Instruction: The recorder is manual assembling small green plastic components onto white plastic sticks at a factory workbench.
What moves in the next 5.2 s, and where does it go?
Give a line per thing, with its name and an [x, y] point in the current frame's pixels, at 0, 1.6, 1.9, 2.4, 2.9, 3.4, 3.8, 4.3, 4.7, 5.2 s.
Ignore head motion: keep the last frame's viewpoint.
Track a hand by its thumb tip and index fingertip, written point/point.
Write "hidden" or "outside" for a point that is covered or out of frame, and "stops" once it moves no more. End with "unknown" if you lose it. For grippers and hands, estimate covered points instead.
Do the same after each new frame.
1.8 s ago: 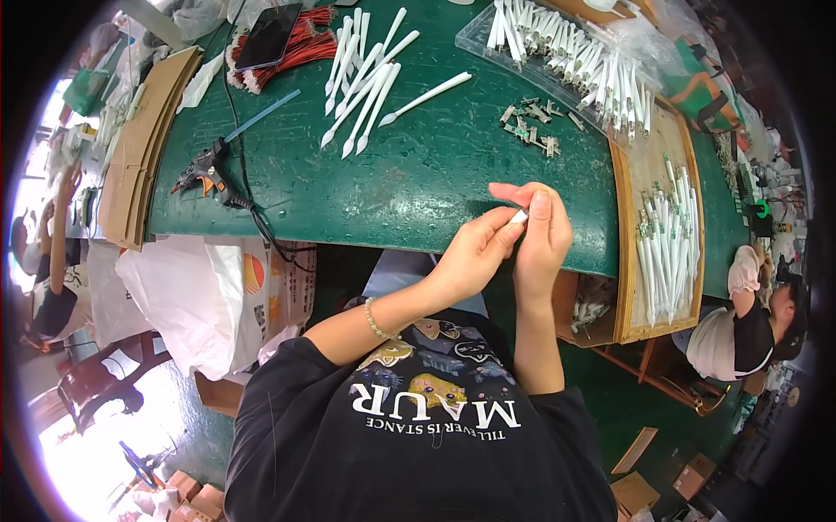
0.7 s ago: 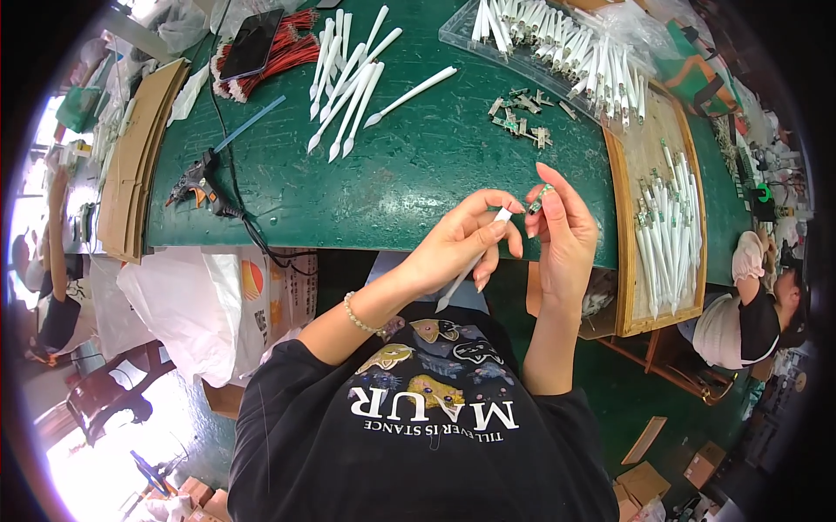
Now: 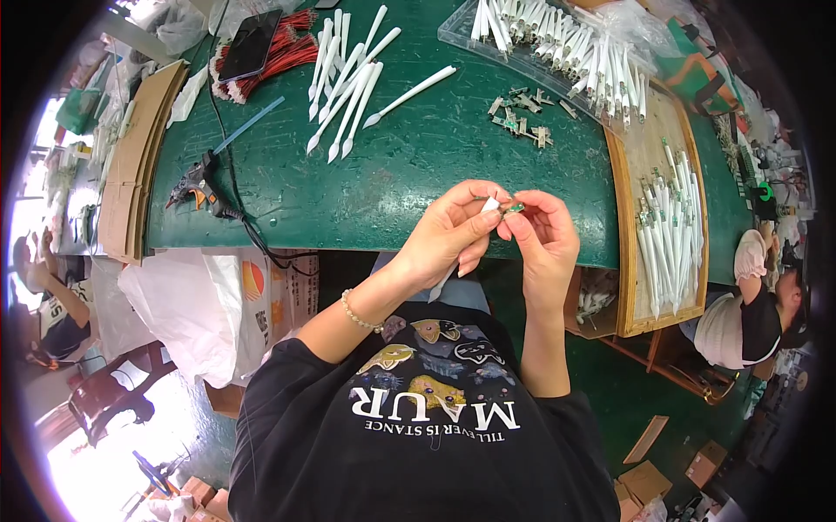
white plastic stick: [462, 248] [451, 257] [452, 257] [451, 257] [450, 256] [444, 261] [446, 263] [451, 262] [452, 260] [457, 258]
small green circuit board: [515, 209] [499, 202] [502, 204] [500, 202] [498, 203] [492, 205] [494, 211] [501, 214] [501, 214] [512, 215]
left hand: [494, 212]/[505, 197] [476, 225]/[486, 203] [481, 228]/[486, 207] [475, 223]/[484, 206] [474, 225]/[484, 206] [462, 223]/[480, 207] [466, 223]/[485, 210] [472, 224]/[491, 214] [475, 224]/[492, 214] [487, 227]/[500, 212]
right hand: [513, 217]/[519, 197] [498, 208]/[504, 193] [500, 210]/[507, 193] [500, 210]/[504, 185] [494, 210]/[504, 188] [487, 214]/[498, 190] [492, 219]/[502, 199] [502, 219]/[510, 203] [502, 219]/[508, 205] [510, 221]/[518, 203]

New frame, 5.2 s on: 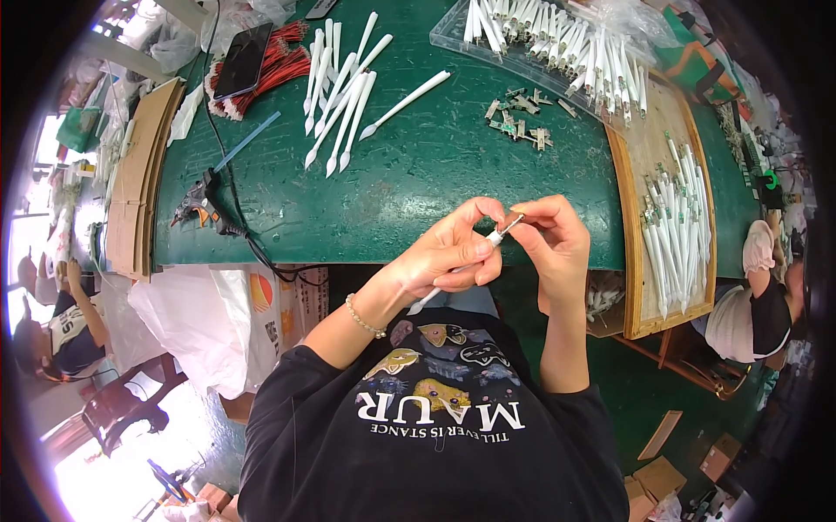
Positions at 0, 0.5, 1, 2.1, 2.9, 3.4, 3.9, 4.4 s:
small green circuit board: [512, 223] [515, 223] [515, 222] [504, 221] [511, 223] [533, 221] [509, 226] [512, 232]
left hand: [487, 238]/[500, 221] [492, 244]/[502, 227] [492, 244]/[501, 226] [479, 233]/[497, 217] [493, 243]/[503, 225] [500, 234]/[507, 216] [509, 234]/[496, 243] [504, 242]/[497, 243]
right hand: [510, 230]/[518, 211] [516, 228]/[521, 216] [519, 224]/[522, 211] [519, 226]/[515, 205] [509, 227]/[519, 220] [543, 206]/[552, 198] [515, 217]/[523, 215] [518, 217]/[525, 214]

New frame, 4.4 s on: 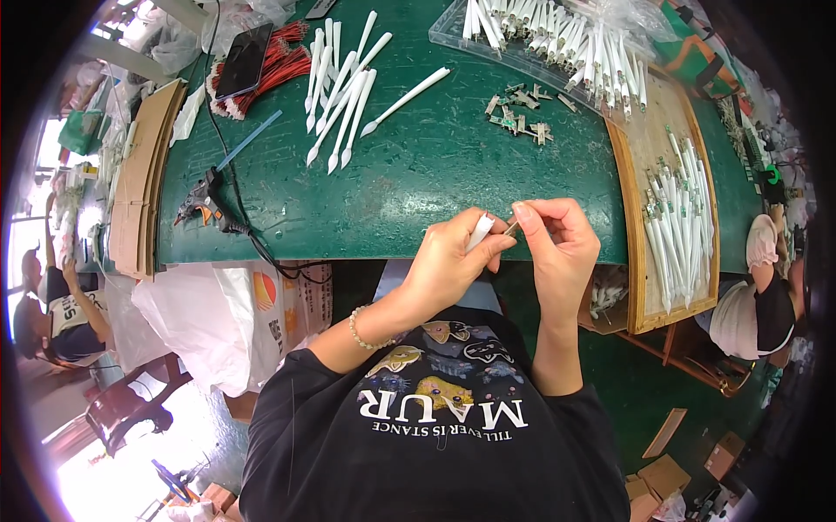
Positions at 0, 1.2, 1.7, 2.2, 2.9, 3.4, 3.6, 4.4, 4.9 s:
white plastic stick: [461, 258] [460, 274] [457, 275] [453, 276] [453, 276] [457, 269] [461, 264] [470, 282] [465, 315]
small green circuit board: [512, 226] [531, 209] [509, 218] [499, 217] [495, 225] [501, 222] [508, 217] [510, 227] [473, 263]
left hand: [505, 236]/[498, 237] [485, 233]/[503, 230] [479, 234]/[491, 223] [468, 229]/[487, 226] [470, 227]/[488, 225] [478, 224]/[492, 222] [485, 219]/[496, 216] [495, 247]/[498, 201] [464, 329]/[475, 339]
right hand: [518, 211]/[525, 207] [537, 209]/[543, 189] [507, 224]/[517, 201] [491, 226]/[502, 205] [497, 233]/[499, 213] [519, 226]/[507, 215] [537, 221]/[516, 213] [513, 239]/[520, 216] [473, 289]/[447, 288]

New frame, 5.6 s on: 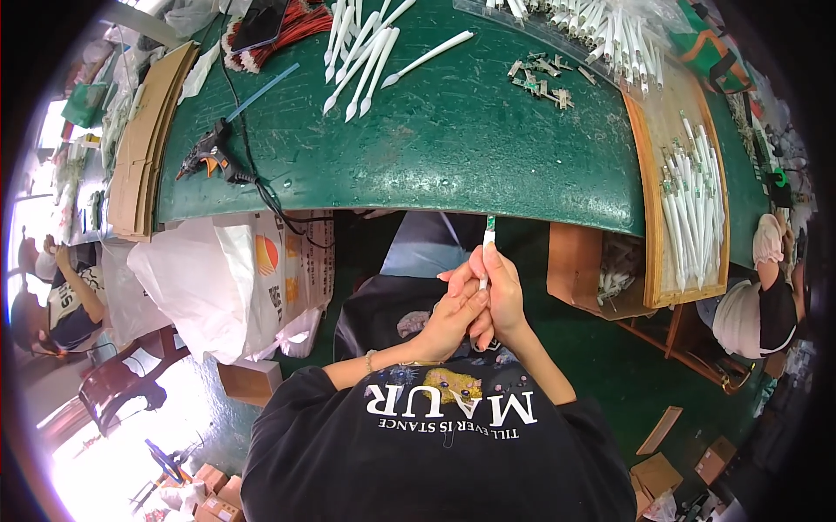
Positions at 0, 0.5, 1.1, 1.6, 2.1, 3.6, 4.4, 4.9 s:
white plastic stick: [485, 277] [492, 284] [503, 276] [704, 207] hidden hidden hidden hidden
small green circuit board: [490, 223] [509, 231] [515, 226] hidden hidden hidden hidden hidden
white plastic stick: [428, 56] [428, 56] [428, 56] [428, 56] [430, 51] [477, 206] [483, 213] [482, 214]
small green circuit board: hidden hidden hidden hidden [563, 104] [538, 147] [529, 157] [525, 160]
left hand: [483, 290]/[495, 298] [491, 299]/[493, 313] [501, 300]/[508, 308] [462, 148]/[472, 136] [439, 53]/[436, 49] [492, 188]/[513, 194] [492, 192]/[517, 203] [491, 192]/[519, 204]
right hand: [495, 242]/[479, 272] [509, 238]/[482, 246] [514, 235]/[488, 244] [704, 201]/[712, 196] [569, 113]/[576, 98] [547, 148]/[543, 127] [535, 160]/[528, 136] [530, 164]/[522, 144]

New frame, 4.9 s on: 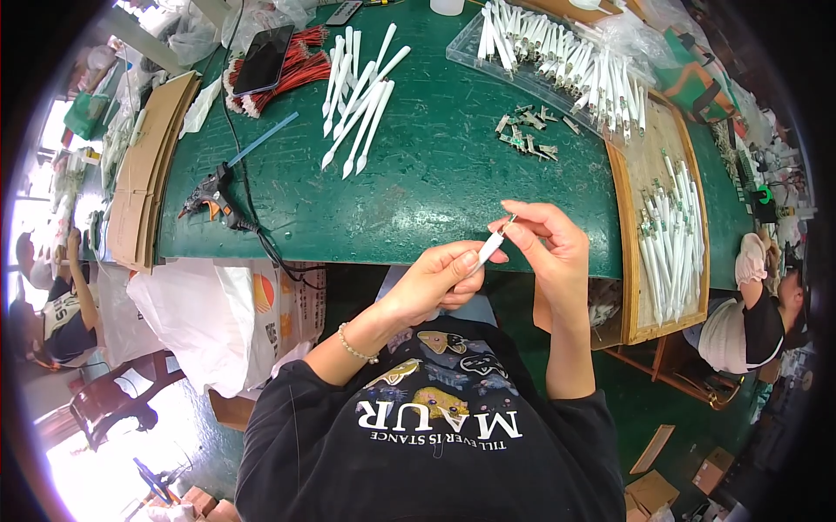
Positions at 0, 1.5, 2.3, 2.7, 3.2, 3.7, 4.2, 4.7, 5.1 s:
white plastic stick: [468, 271] [689, 229] hidden hidden hidden hidden hidden hidden hidden
white plastic stick: [375, 125] [371, 118] [470, 224] [471, 237] [472, 258] [472, 266] stops
small green circuit board: hidden hidden [524, 183] [514, 211] [539, 214] [527, 222] stops
left hand: [476, 253]/[501, 262] [390, 111]/[391, 91] [499, 195]/[501, 211] [502, 213]/[503, 233] [491, 232]/[509, 246] [487, 248]/[506, 254] stops
right hand: [512, 227]/[506, 207] [684, 231]/[688, 215] [537, 188]/[539, 178] [519, 221]/[520, 204] [550, 216]/[547, 200] [533, 226]/[534, 203] [531, 228]/[532, 207] [541, 225]/[539, 204] [530, 231]/[530, 210]

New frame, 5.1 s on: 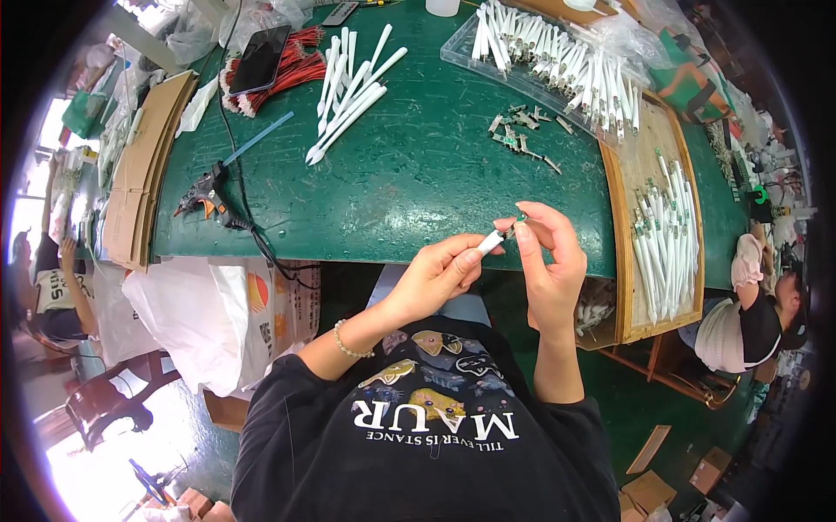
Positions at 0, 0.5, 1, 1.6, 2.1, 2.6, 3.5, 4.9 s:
white plastic stick: [462, 268] [466, 273] [466, 277] [479, 262] [476, 262] [487, 273] [676, 238] hidden
small green circuit board: [516, 224] [513, 227] [513, 228] [522, 208] [513, 210] [520, 216] hidden hidden
white plastic stick: [349, 124] [349, 124] [349, 124] [349, 124] [349, 124] [349, 124] [349, 119] [441, 239]
left hand: [478, 249]/[497, 251] [481, 254]/[501, 259] [479, 251]/[503, 268] [491, 230]/[509, 253] [488, 229]/[505, 248] [505, 245]/[518, 245] [367, 112]/[361, 102] [471, 234]/[474, 238]
right hand: [522, 228]/[522, 208] [518, 230]/[518, 211] [515, 229]/[514, 216] [540, 207]/[527, 203] [534, 210]/[518, 210] [547, 224]/[523, 206] [671, 233]/[676, 220] [496, 246]/[490, 243]

